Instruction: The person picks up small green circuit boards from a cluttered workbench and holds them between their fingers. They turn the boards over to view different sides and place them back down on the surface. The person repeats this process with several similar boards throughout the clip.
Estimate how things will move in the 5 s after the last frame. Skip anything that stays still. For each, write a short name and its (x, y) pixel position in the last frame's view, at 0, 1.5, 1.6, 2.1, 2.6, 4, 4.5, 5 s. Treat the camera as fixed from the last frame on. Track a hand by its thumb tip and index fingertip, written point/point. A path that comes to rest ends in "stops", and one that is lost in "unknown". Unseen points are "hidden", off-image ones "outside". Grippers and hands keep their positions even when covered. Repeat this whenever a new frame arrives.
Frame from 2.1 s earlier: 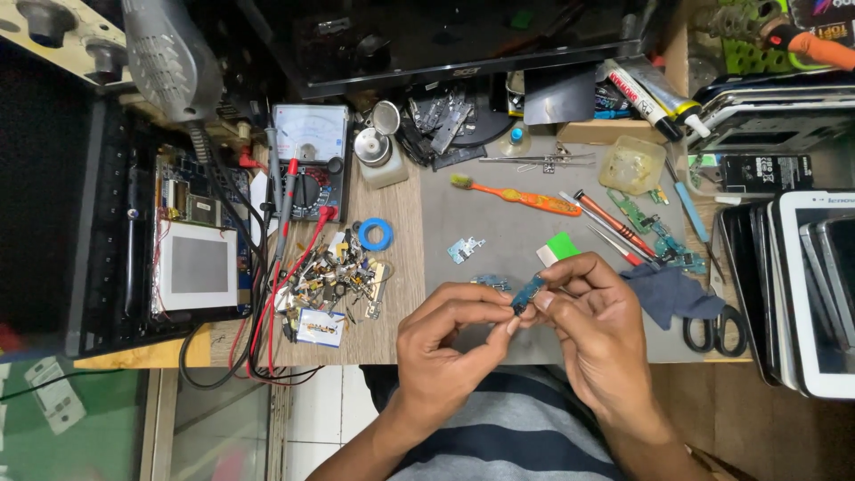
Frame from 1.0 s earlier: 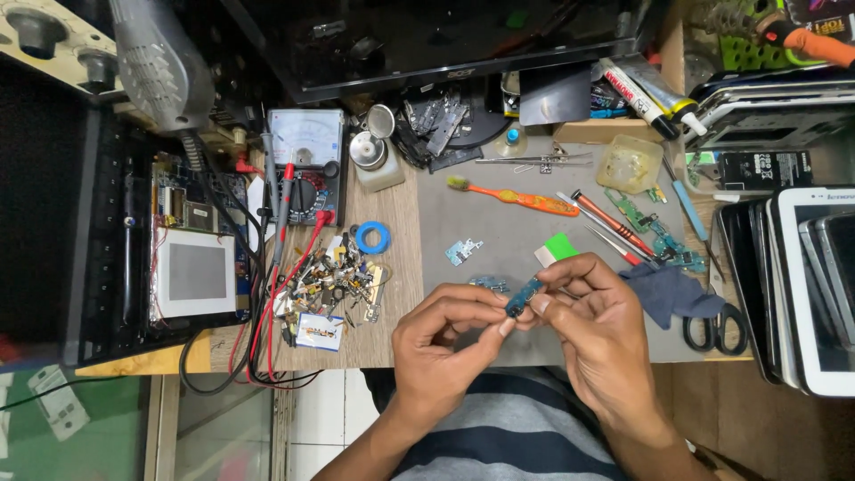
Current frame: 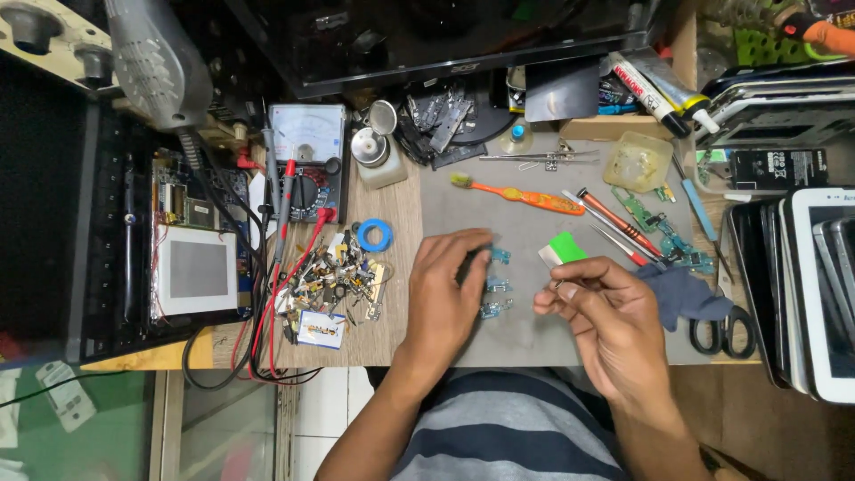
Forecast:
wide notched blue-green circuit board: hidden (516, 303) (517, 304) (524, 317) (522, 320) (525, 320) (529, 329) (532, 334)
left hand: (484, 253)/(493, 237) (514, 321)/(516, 292) (516, 323)/(518, 294) (520, 333)/(523, 302) (519, 336)/(523, 302) (521, 337)/(527, 303) (523, 346)/(530, 312) (527, 357)/(532, 314)
right hand: (564, 287)/(557, 275) (534, 304)/(541, 270) (535, 305)/(542, 272) (543, 316)/(554, 278) (541, 318)/(550, 277) (544, 319)/(550, 279) (545, 324)/(552, 286) (550, 331)/(559, 290)

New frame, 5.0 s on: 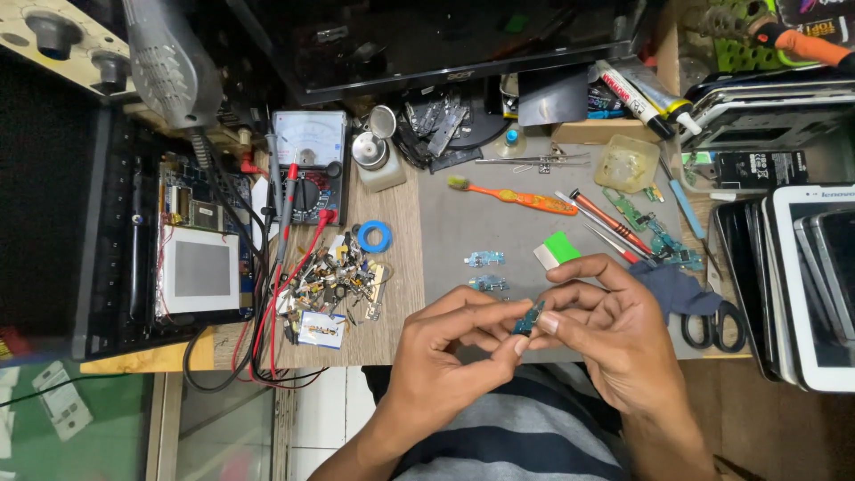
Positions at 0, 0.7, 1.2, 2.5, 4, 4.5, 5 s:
wide notched blue-green circuit board: (528, 319) (525, 314) (527, 317) (521, 324) (518, 328) (518, 319) (510, 315)
left hand: (523, 343)/(528, 302) (520, 329)/(525, 297) (523, 339)/(529, 299) (518, 336)/(512, 322) (512, 333)/(518, 312) (512, 325)/(517, 305) (504, 316)/(510, 297)
right hand: (545, 320)/(553, 281) (543, 312)/(547, 278) (545, 319)/(554, 279) (534, 338)/(553, 290) (532, 317)/(538, 280) (530, 313)/(532, 277) (526, 305)/(516, 276)

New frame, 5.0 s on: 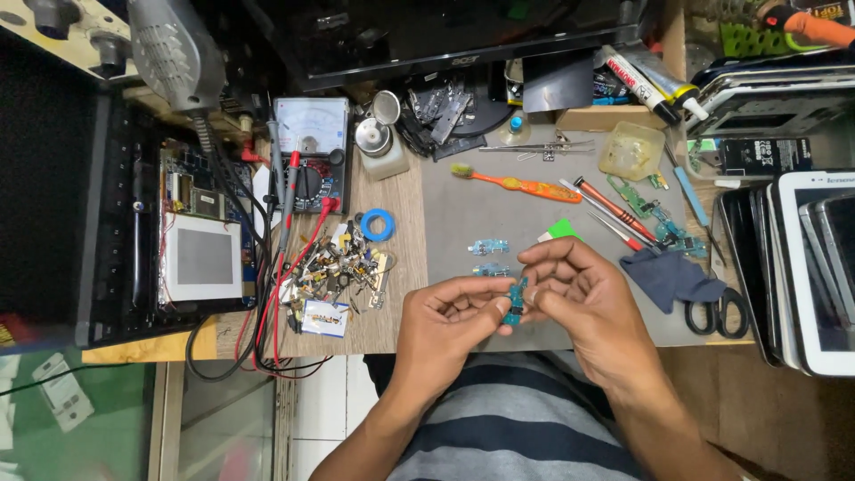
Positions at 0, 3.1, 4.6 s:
wide notched blue-green circuit board: (514, 302) hidden (480, 290)
left hand: (509, 302)/(515, 284) (455, 331)/(452, 289) (488, 298)/(472, 281)
right hand: (530, 292)/(520, 263) (520, 282)/(511, 266) (508, 281)/(502, 277)

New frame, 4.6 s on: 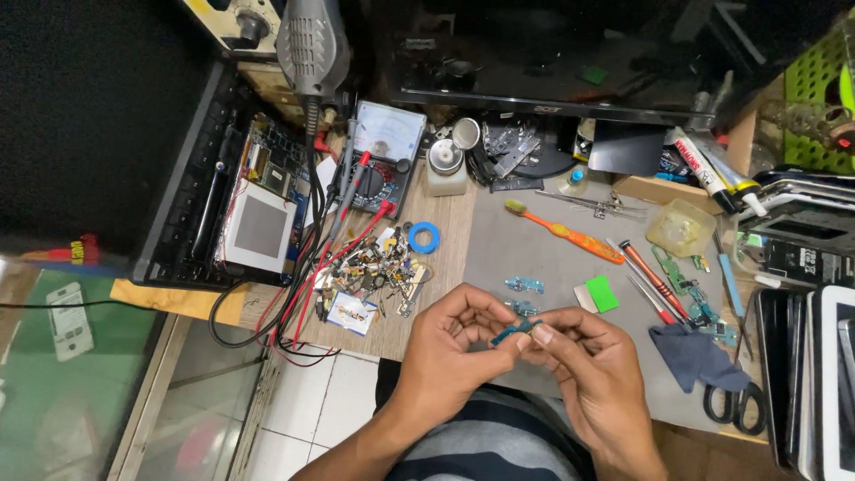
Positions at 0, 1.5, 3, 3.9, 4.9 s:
wide notched blue-green circuit board: (513, 331) (508, 329) (515, 331) (529, 332) (508, 306)
left hand: (524, 341)/(512, 321) (520, 340)/(503, 322) (527, 337)/(513, 318) (538, 334)/(530, 313) (507, 317)/(510, 291)
right hand: (539, 329)/(533, 323) (535, 328)/(531, 326) (542, 333)/(535, 329) (578, 331)/(610, 290) (571, 328)/(572, 311)

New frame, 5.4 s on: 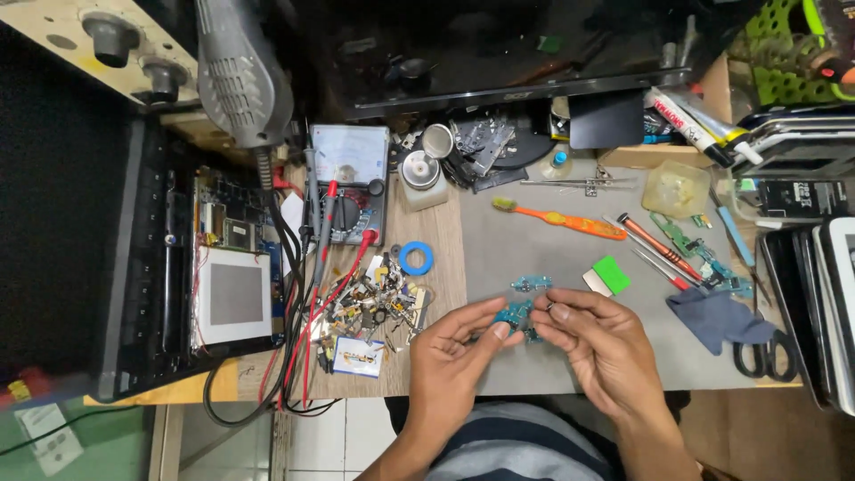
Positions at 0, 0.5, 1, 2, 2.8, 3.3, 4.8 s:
small blue-green circuit board: (532, 283) (532, 283) (532, 283) (536, 286) (545, 284) (545, 284) (532, 310)
wide notched blue-green circuit board: (516, 314) (486, 325) (528, 313) (504, 312) (514, 286) (523, 286) (516, 282)
left hand: (505, 329)/(503, 302) (489, 342)/(480, 316) (528, 328)/(521, 308) (509, 329)/(502, 303) (508, 300)/(509, 272) (512, 298)/(514, 283) (508, 299)/(507, 283)
right hand: (557, 312)/(548, 294) (571, 294)/(570, 283) (638, 219)/(637, 210) (553, 291)/(550, 277) (557, 320)/(549, 307) (573, 306)/(562, 291) (549, 332)/(542, 287)

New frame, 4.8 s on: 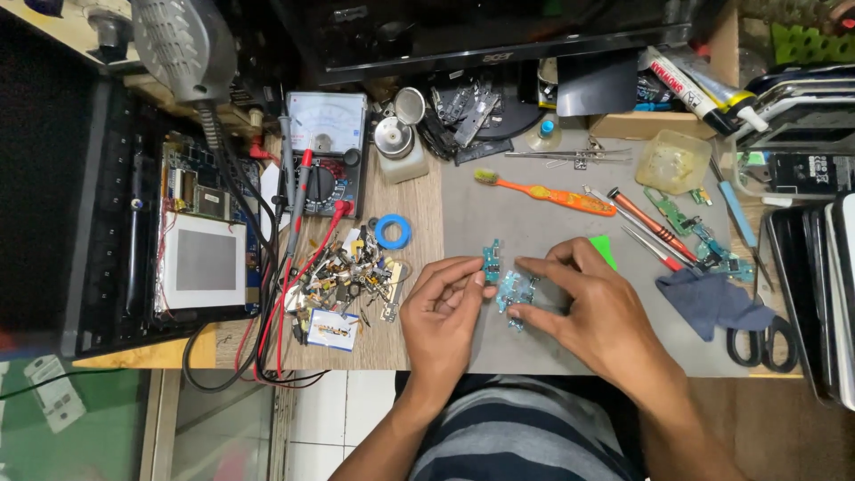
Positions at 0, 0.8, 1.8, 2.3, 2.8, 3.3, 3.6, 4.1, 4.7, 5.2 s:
small blue-green circuit board: (508, 290) (506, 288) (520, 290) (514, 284) (519, 287) (514, 289) (514, 286) (515, 292) (522, 299) (523, 300)
small blue-green circuit board: (525, 287) (526, 291) (527, 284) (528, 280) (528, 280) (528, 280) (528, 280) (530, 276) (538, 269) (538, 269)
small blue-green circuit board: (516, 323) (516, 323) (516, 323) (516, 323) (541, 313) (555, 286) (560, 251) stops
left hand: (479, 277)/(479, 260) (483, 276)/(482, 260) (509, 299)/(509, 284) (508, 295)/(506, 269) (514, 295)/(512, 264) (520, 314)/(512, 263) (521, 314)/(507, 261) (521, 319)/(511, 271) (529, 325)/(516, 266) (533, 325)/(521, 274)
right hand: (525, 314)/(521, 266) (512, 312)/(511, 272) (537, 296)/(533, 274) (522, 337)/(551, 291) (537, 338)/(543, 285) (580, 305)/(574, 295) (569, 275)/(577, 271) (545, 301)/(536, 258) (651, 235)/(694, 255) outside

